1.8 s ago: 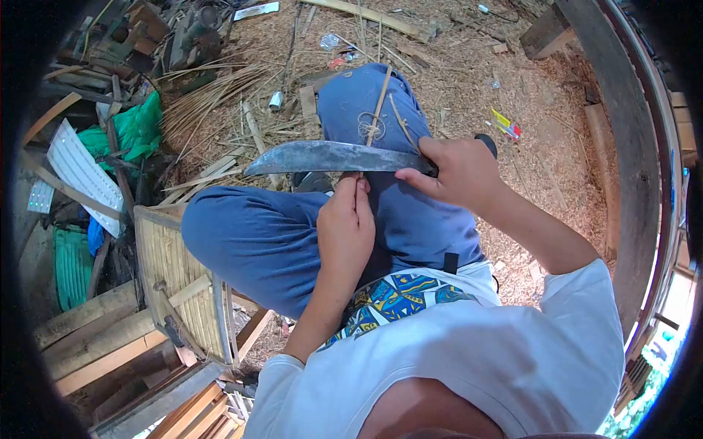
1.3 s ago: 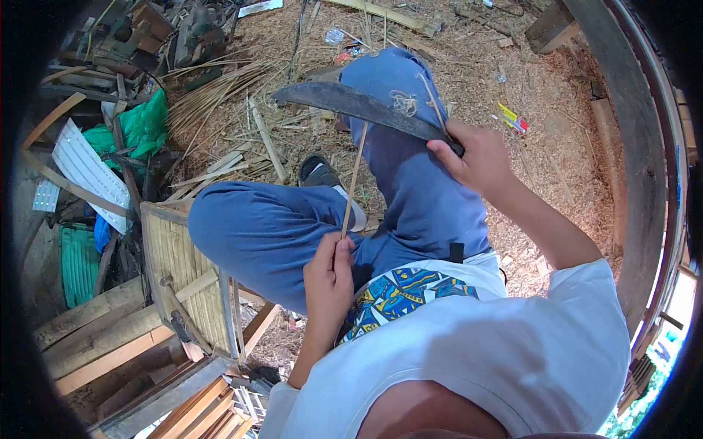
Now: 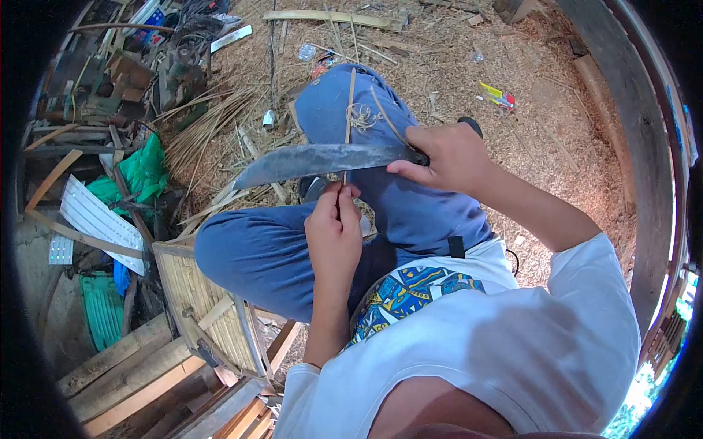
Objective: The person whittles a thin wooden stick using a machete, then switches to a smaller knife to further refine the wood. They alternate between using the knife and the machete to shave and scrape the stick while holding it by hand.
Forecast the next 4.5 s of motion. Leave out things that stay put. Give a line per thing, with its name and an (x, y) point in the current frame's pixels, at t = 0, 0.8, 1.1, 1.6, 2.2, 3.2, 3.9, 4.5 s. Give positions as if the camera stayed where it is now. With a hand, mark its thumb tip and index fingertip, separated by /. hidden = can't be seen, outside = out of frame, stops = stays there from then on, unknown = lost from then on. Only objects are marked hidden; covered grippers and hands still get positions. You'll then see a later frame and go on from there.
machete with black handle: (351, 157) (340, 129) (302, 56) outside outside outside (230, 34) (244, 108)
thin wooden stick: (348, 137) (318, 199) (260, 171) (261, 155) (295, 109) (296, 105) (265, 124) (267, 124)
left hand: (346, 192)/(354, 196) (324, 256)/(336, 260) (267, 220)/(285, 218) (245, 115)/(262, 118) (299, 117)/(311, 124) (299, 119)/(331, 122) (264, 124)/(285, 124) (264, 122)/(275, 117)
right hand: (390, 171)/(424, 151) (381, 145)/(420, 143) (329, 100)/(382, 128) (249, 32)/(262, 43) (298, 17)/(288, 33) (279, 12)/(296, 23) (288, 49)/(331, 51) (287, 98)/(315, 55)

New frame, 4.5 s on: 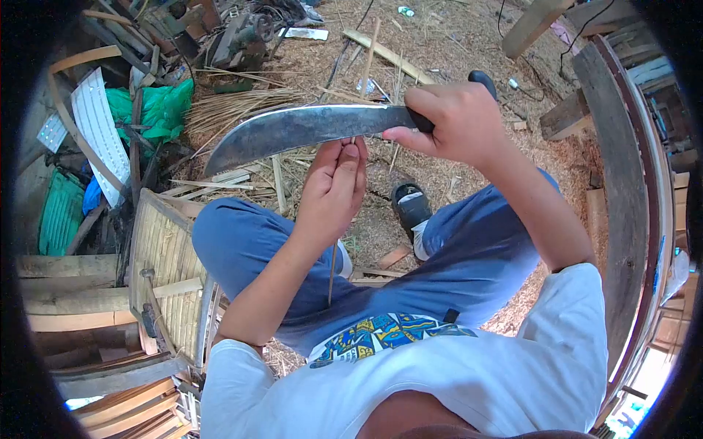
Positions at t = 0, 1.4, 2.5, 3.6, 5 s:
machete with black handle: (341, 121) (350, 117) (433, 141) (385, 147) (402, 147)
thin wooden stick: (351, 148) (355, 153) (340, 107) (345, 120) (380, 125)
left hand: (352, 145)/(362, 146) (355, 142)/(366, 155) (341, 111)/(352, 106) (306, 88)/(303, 77) (352, 105)/(347, 94)
right hand: (387, 139)/(424, 116) (389, 138)/(425, 126) (409, 169)/(406, 178) (373, 177)/(375, 185) (390, 177)/(391, 183)

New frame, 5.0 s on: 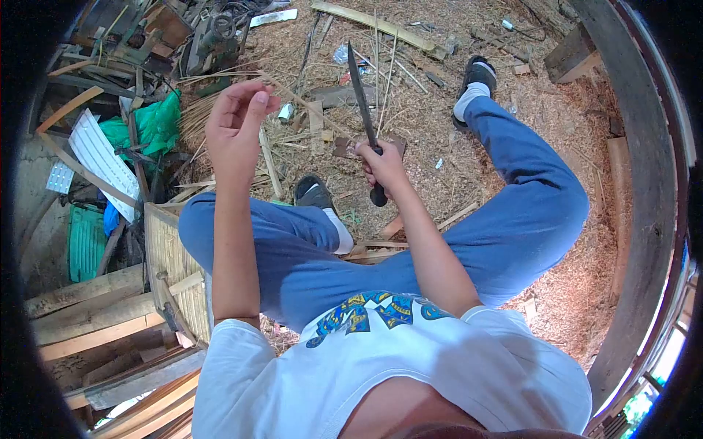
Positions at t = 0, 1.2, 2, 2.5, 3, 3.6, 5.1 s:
machete with black handle: (365, 113) (367, 117) (333, 138) (325, 138) (332, 126) (330, 133) (321, 133)
thin wooden stick: (302, 103) (340, 119) (352, 157) (343, 155) (342, 148) (336, 152) (326, 150)
left hand: (262, 94)/(259, 84) (322, 112)/(320, 106) (338, 162)/(336, 156) (325, 161)/(321, 157) (329, 150)/(325, 147) (321, 151)/(317, 150) (309, 146)/(307, 145)
right hand: (356, 147)/(360, 153) (366, 147)/(370, 153) (359, 174)/(356, 200) (347, 173)/(349, 196) (354, 164)/(352, 195) (349, 163)/(349, 193) (346, 163)/(344, 181)

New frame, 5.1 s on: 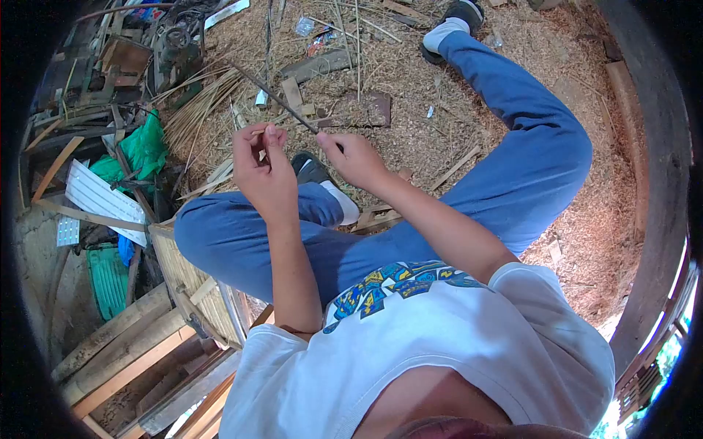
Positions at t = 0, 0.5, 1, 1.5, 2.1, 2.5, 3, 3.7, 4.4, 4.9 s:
machete with black handle: (289, 110) (296, 106) (315, 108) (291, 114) (295, 105) (284, 115) (334, 112) (280, 128) (285, 127) (269, 164)
thin wooden stick: (290, 127) (290, 125) (290, 123) (298, 126) (301, 126) (303, 126) (289, 128) (287, 128) (310, 151) (296, 182)
left hand: (270, 128)/(269, 128) (266, 126)/(264, 128) (263, 124)/(260, 122) (273, 129)/(273, 127) (277, 132)/(276, 129) (277, 133)/(274, 131) (267, 133)/(265, 131) (272, 143)/(267, 142) (289, 174)/(286, 177) (291, 209)/(284, 211)
right hand: (320, 134)/(327, 152) (321, 135)/(329, 152) (331, 128)/(339, 149) (315, 139)/(323, 156) (321, 128)/(336, 167) (315, 138)/(331, 167) (347, 128)/(352, 155) (313, 154)/(320, 164) (319, 158)/(327, 186) (304, 191)/(314, 212)

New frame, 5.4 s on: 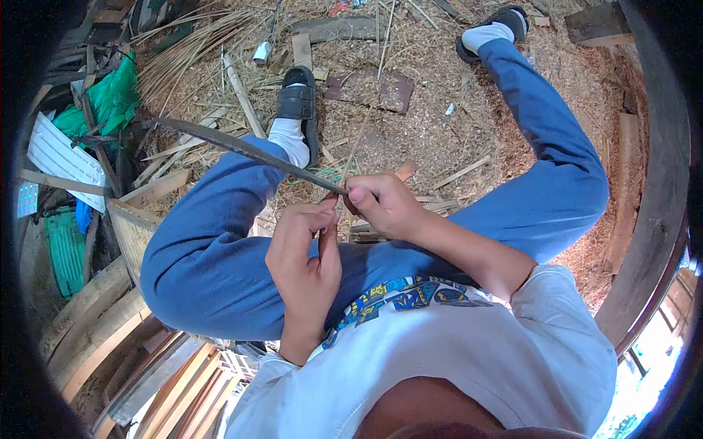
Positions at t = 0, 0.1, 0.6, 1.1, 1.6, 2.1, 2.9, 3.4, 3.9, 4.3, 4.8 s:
machete with black handle: (275, 162) (281, 158) (302, 156) (326, 133) (335, 135) (344, 138) (367, 124) (380, 114) (383, 112) (384, 112) (355, 106)
thin wooden stick: (346, 173) (356, 169) (374, 168) (355, 169) (350, 167) (346, 168) (338, 163) (342, 154) (338, 144) (339, 116) (322, 125)
left hand: (330, 221)/(327, 219) (341, 219)/(339, 216) (355, 214)/(358, 210) (341, 207)/(340, 209) (332, 204)/(329, 204) (329, 201)/(325, 203) (317, 186)/(308, 189) (310, 174)/(303, 177) (302, 156)/(292, 167) (298, 119)/(287, 129) (290, 132)/(280, 135)
right hand: (345, 196)/(357, 206) (354, 195)/(366, 205) (379, 198)/(386, 204) (363, 171)/(371, 191) (366, 163)/(376, 184) (365, 159)/(367, 173) (379, 138)/(385, 162) (388, 135)/(394, 158) (390, 134)/(393, 156) (389, 131)/(391, 152) (370, 126)/(371, 151)

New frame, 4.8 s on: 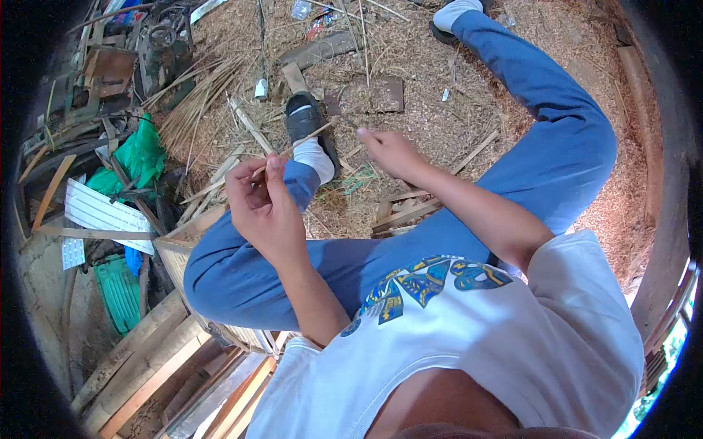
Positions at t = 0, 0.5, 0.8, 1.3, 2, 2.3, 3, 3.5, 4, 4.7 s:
machete with black handle: (343, 119) (291, 136) (306, 129) (311, 144) (325, 142) (318, 145) (334, 132) (369, 111) (333, 115) (329, 112)
thin wooden stick: (293, 147) (311, 141) (313, 141) (312, 143) (304, 142) (307, 145) (303, 140) (300, 132) (294, 133) (288, 134)
left hand: (269, 159)/(263, 163) (283, 155)/(279, 168) (288, 154)/(285, 166) (284, 158)/(281, 176) (279, 157)/(277, 170) (289, 157)/(287, 172) (263, 158)/(263, 175) (256, 152)/(252, 166) (258, 151)/(239, 162) (249, 162)/(238, 163)
right hand: (358, 133)/(370, 155) (333, 163)/(345, 175) (339, 154)/(350, 168) (339, 165)/(355, 179) (349, 158)/(359, 171) (341, 162)/(351, 174) (353, 146)/(367, 165) (381, 126)/(390, 153) (357, 133)/(368, 154) (354, 133)/(361, 157)

